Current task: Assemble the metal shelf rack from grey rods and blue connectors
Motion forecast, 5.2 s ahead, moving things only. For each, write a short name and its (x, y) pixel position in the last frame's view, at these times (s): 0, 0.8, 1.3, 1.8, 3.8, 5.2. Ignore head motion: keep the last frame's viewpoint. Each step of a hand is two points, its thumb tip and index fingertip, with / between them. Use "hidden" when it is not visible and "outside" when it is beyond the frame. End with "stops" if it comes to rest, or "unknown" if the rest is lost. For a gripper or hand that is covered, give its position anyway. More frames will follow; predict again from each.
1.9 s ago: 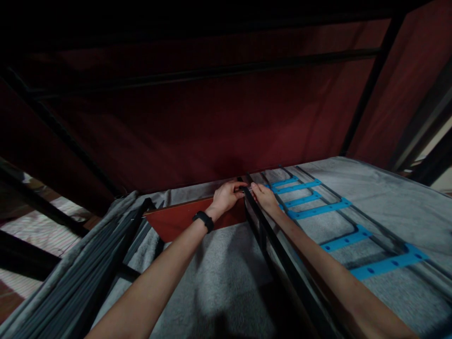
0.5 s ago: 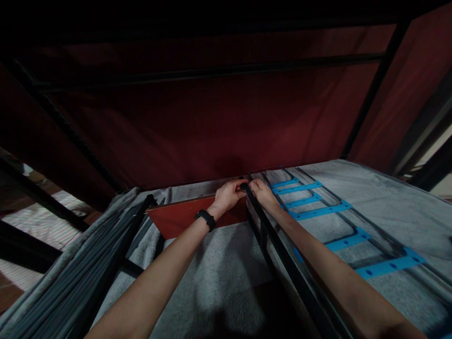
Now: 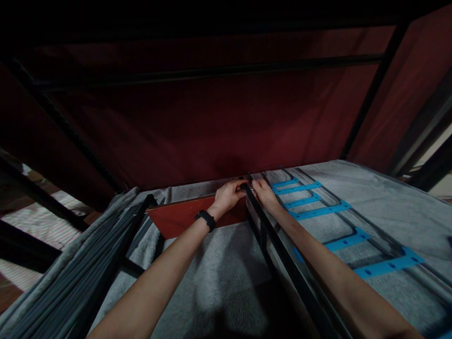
red-brown wooden panel: (193, 214) (194, 213) (193, 213) (192, 213) (198, 219) (202, 217)
black metal side frame: (276, 243) (277, 243) (276, 243) (277, 242) (261, 235) (261, 235)
right hand: (252, 184)/(252, 186) (252, 186)/(253, 195) (252, 184)/(251, 186) (251, 184)/(252, 186) (196, 208)/(195, 199) (201, 207)/(201, 204)

